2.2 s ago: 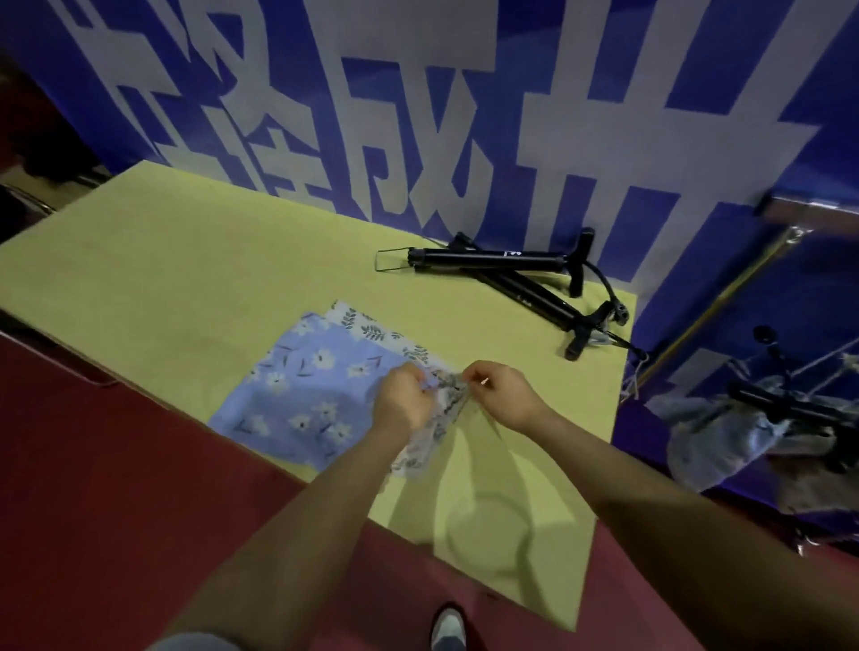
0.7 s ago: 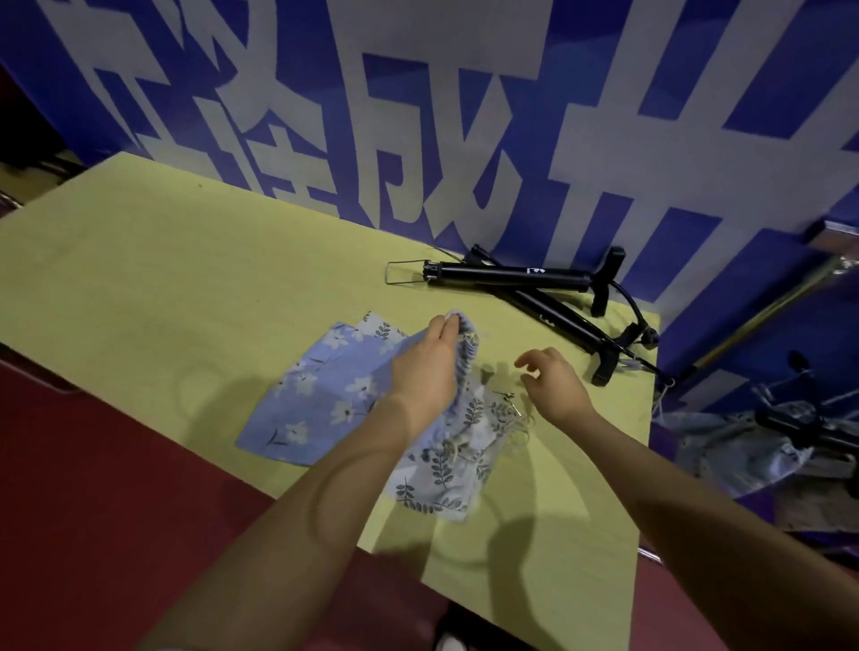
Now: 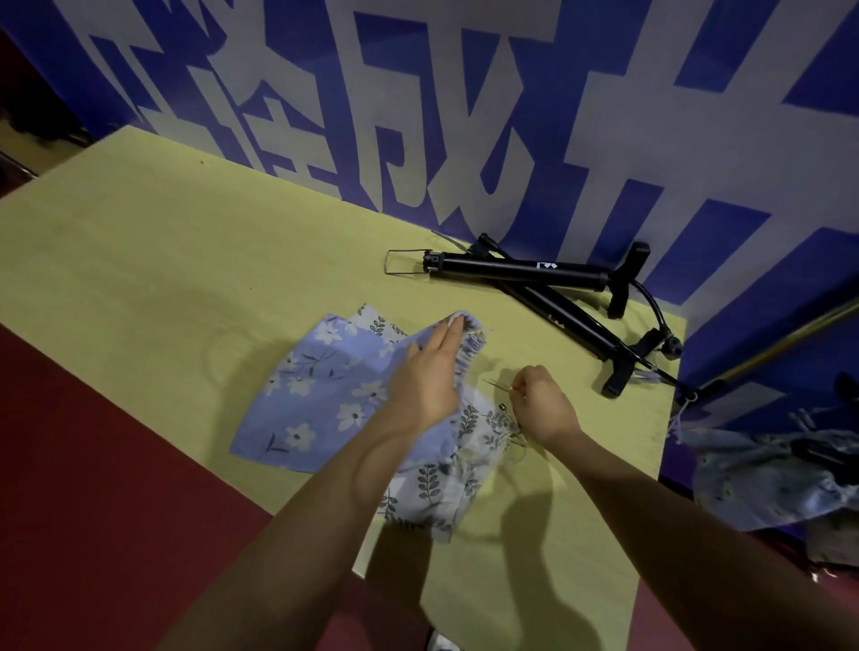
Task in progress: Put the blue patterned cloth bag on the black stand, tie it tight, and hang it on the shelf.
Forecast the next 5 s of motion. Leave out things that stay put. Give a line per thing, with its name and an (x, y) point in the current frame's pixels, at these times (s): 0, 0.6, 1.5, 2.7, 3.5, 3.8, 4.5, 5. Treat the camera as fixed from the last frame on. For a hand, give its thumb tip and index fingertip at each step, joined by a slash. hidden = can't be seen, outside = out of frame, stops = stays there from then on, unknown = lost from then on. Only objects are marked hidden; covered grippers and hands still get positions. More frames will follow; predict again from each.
blue floral drawstring bag: (342, 392) (320, 388) (361, 352) (326, 376) (325, 388) (320, 388) (307, 387) (303, 391)
black hand pump with white logo: (529, 271) (529, 271) (534, 279) (552, 308) (555, 333) (545, 374) (530, 375) (532, 372)
small metal inflation needle: (502, 388) (443, 367) hidden hidden hidden hidden hidden hidden
left hand: (448, 386)/(456, 313) (403, 350)/(435, 277) (463, 295)/(458, 245) (420, 296)/(381, 209) (400, 315)/(415, 296) (387, 326)/(411, 300) (391, 336)/(413, 306) (388, 352)/(419, 296)
right hand: (516, 385)/(516, 386) (444, 372)/(440, 368) (535, 290)/(529, 252) (552, 336)/(560, 301) (554, 363)/(541, 282) (550, 398)/(524, 330) (517, 389)/(512, 356) (508, 379)/(505, 341)

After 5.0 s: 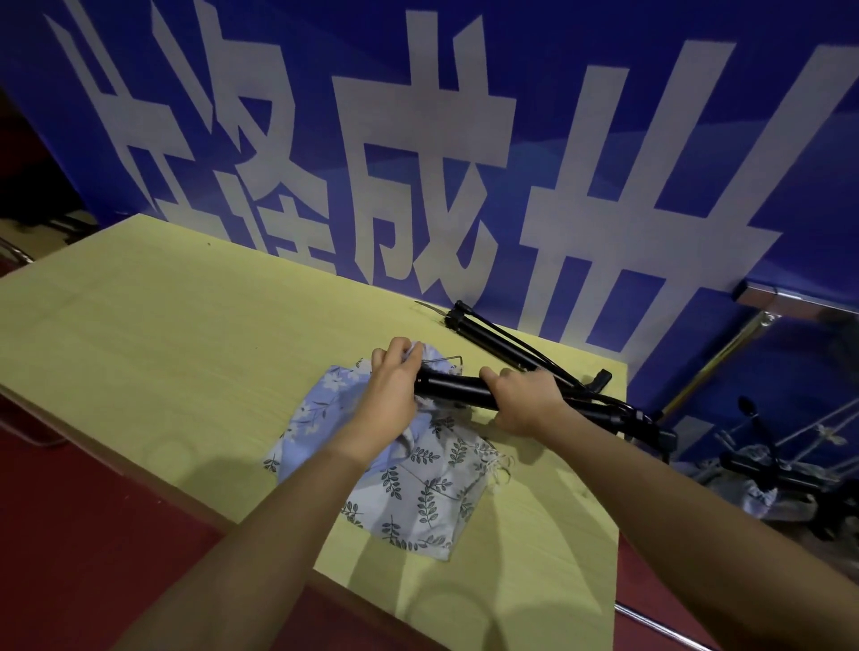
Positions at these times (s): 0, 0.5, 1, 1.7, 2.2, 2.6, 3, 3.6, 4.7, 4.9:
blue floral drawstring bag: (326, 416) (343, 418) (333, 416) (436, 426) (439, 436) (423, 461) (390, 467) (415, 450) (439, 448) (468, 439)
black hand pump with white logo: (510, 396) (517, 370) (481, 315) (445, 278) (448, 307) (445, 354) (436, 365) (458, 346) (455, 366) (465, 364)
left hand: (396, 382)/(420, 337) (460, 388)/(449, 358) (447, 351)/(422, 337) (434, 335)/(406, 336) (436, 360)/(408, 356) (434, 391)/(411, 337) (455, 343)/(459, 291) (464, 316)/(471, 304) (465, 265)/(454, 247) (465, 240)/(454, 217)
right hand: (492, 403)/(487, 374) (490, 388)/(481, 364) (461, 388)/(474, 367) (468, 340)/(466, 348) (471, 331)/(459, 324) (449, 351)/(445, 341) (435, 374)/(433, 372) (492, 309)/(497, 331) (510, 138)/(509, 189) (543, 100)/(531, 157)

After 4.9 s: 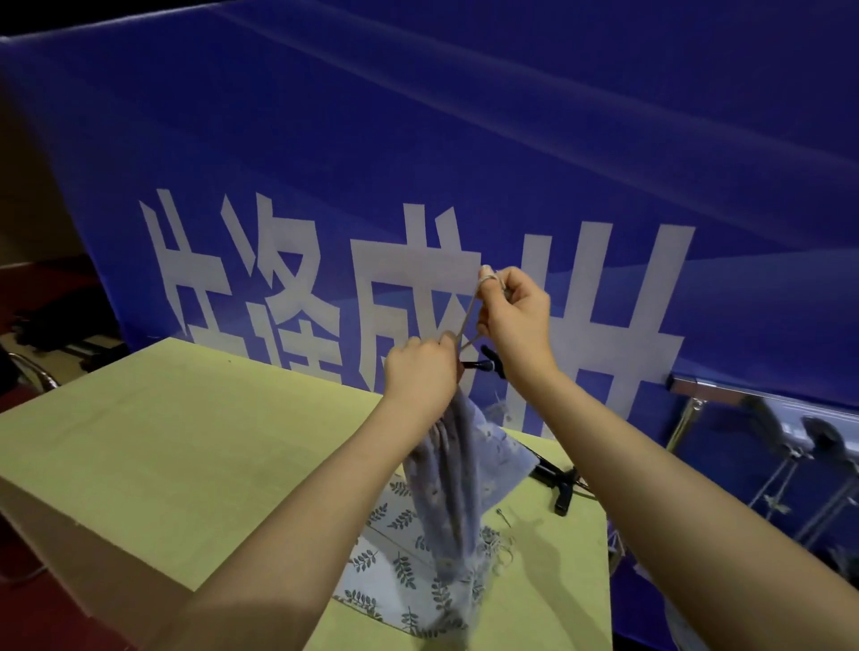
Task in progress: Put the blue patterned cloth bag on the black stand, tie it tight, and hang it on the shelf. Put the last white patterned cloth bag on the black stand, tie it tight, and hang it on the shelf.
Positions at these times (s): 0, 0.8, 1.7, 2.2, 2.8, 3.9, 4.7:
blue floral drawstring bag: (454, 472) outside outside outside outside outside hidden
black hand pump with white logo: (450, 423) outside outside outside outside outside hidden
left hand: (448, 347)/(440, 332) (805, 443)/(761, 466) outside outside outside outside (551, 521)/(546, 515)
right hand: (485, 270)/(481, 299) outside outside outside outside outside (597, 528)/(588, 537)

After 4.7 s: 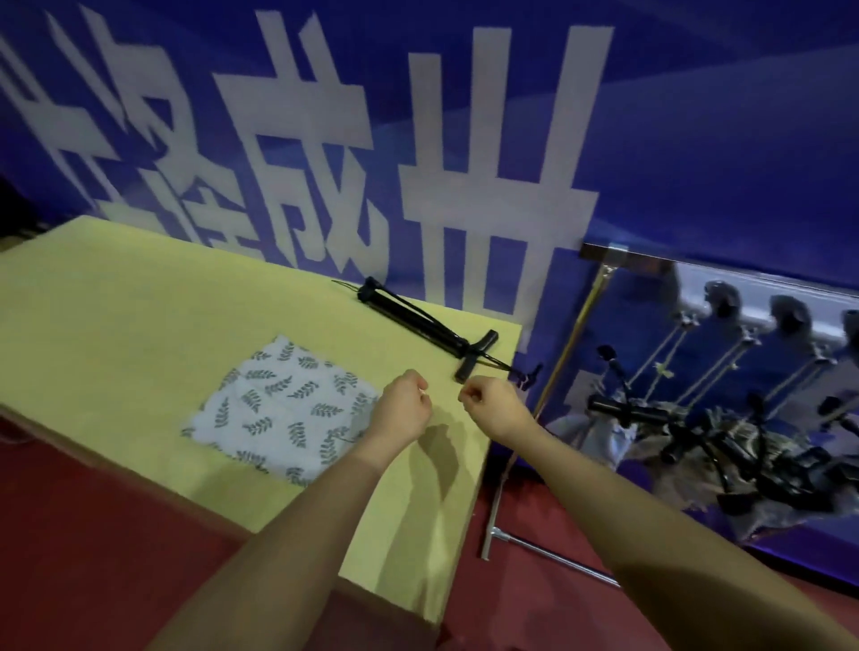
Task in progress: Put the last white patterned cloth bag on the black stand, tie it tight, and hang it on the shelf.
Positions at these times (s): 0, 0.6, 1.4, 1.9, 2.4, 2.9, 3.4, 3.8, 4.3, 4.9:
white leaf-print drawstring bag: (282, 409) (283, 429) (308, 423) (303, 405) (317, 411) (313, 403) (319, 395) (317, 397) (323, 401) (328, 395)
small metal inflation needle: (411, 382) (411, 382) (411, 382) (411, 382) (412, 375) (368, 362) hidden hidden hidden hidden
left hand: (416, 392)/(418, 385) (369, 423)/(357, 417) (339, 389)/(362, 368) (314, 353)/(321, 306) (338, 366)/(361, 325) (338, 350)/(358, 309) (345, 334)/(347, 291) (350, 332)/(354, 291) (358, 316)/(364, 281) (342, 329)/(357, 294)
right hand: (464, 397)/(457, 404) (391, 418)/(378, 401) (393, 360)/(381, 361) (413, 385)/(418, 376) (419, 371)/(422, 376) (369, 358)/(374, 360) (413, 338)/(419, 340) (386, 322)/(387, 323) (415, 331)/(423, 312) (409, 330)/(424, 313)

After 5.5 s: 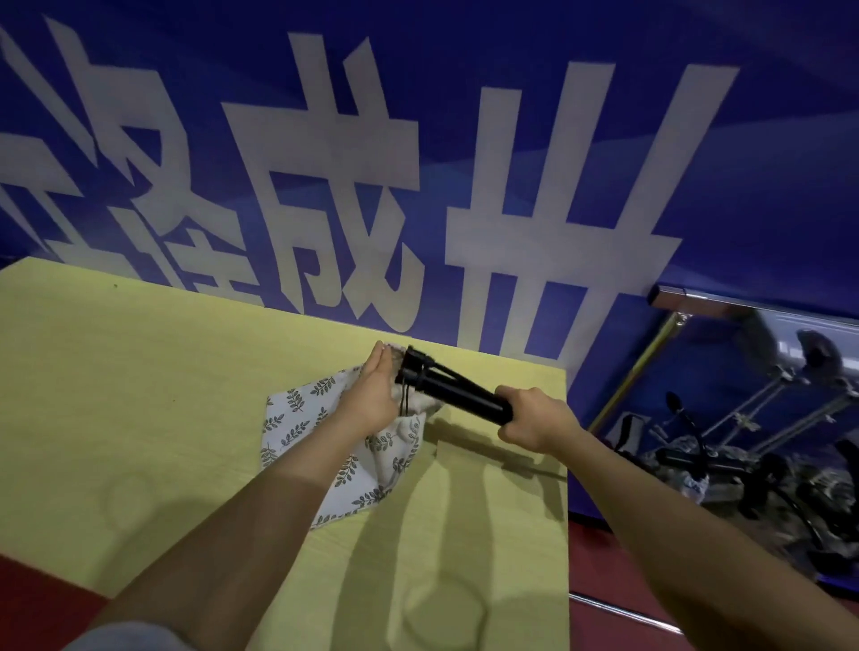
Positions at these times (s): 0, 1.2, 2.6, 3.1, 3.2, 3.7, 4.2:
white leaf-print drawstring bag: (342, 440) (380, 443) (397, 440) (396, 432) (393, 430) (392, 431) (424, 420)
black hand pump: (486, 403) (463, 320) (417, 311) (420, 344) (415, 345) (411, 347) (414, 361)
left hand: (383, 403)/(386, 340) (425, 364)/(403, 350) (408, 363)/(394, 342) (370, 356)/(377, 317) (369, 342)/(366, 292) (377, 344)/(391, 276) (437, 310)/(394, 286)
right hand: (499, 425)/(491, 406) (454, 357)/(461, 354) (422, 290)/(425, 284) (417, 335)/(440, 344) (412, 342)/(421, 345) (430, 358)/(423, 326) (486, 254)/(483, 283)

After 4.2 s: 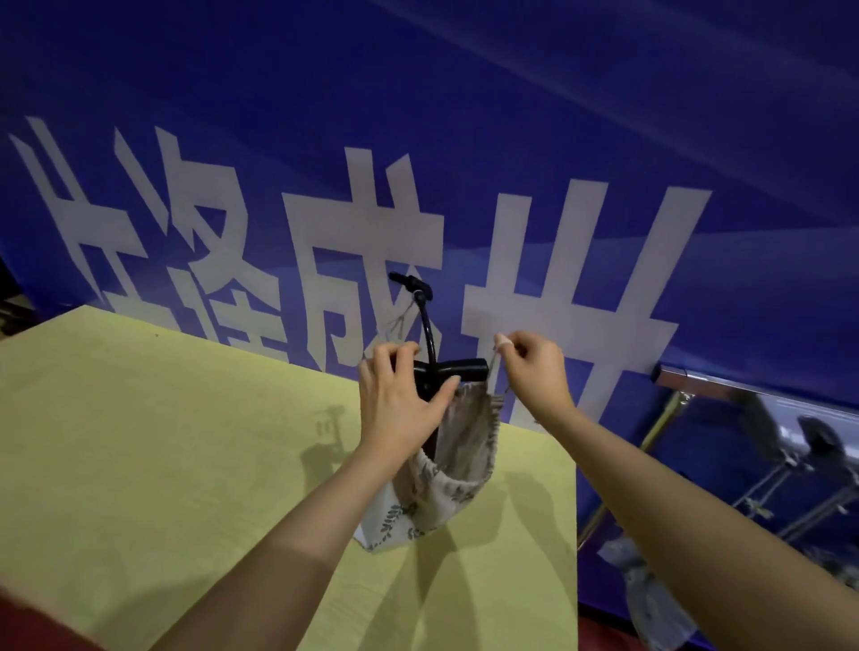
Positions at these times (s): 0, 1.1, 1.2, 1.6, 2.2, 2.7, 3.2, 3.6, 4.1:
white leaf-print drawstring bag: (436, 481) (495, 444) (511, 452) (647, 531) outside outside outside outside outside
black hand pump: (429, 423) (472, 431) (491, 434) (648, 481) outside outside outside outside outside
left hand: (453, 377)/(416, 353) (511, 332)/(484, 325) (542, 335)/(512, 330) (649, 382)/(611, 380) outside outside outside outside outside
right hand: (499, 330)/(495, 355) (490, 230)/(500, 273) (524, 231)/(531, 273) (749, 238)/(755, 306) outside outside outside outside outside

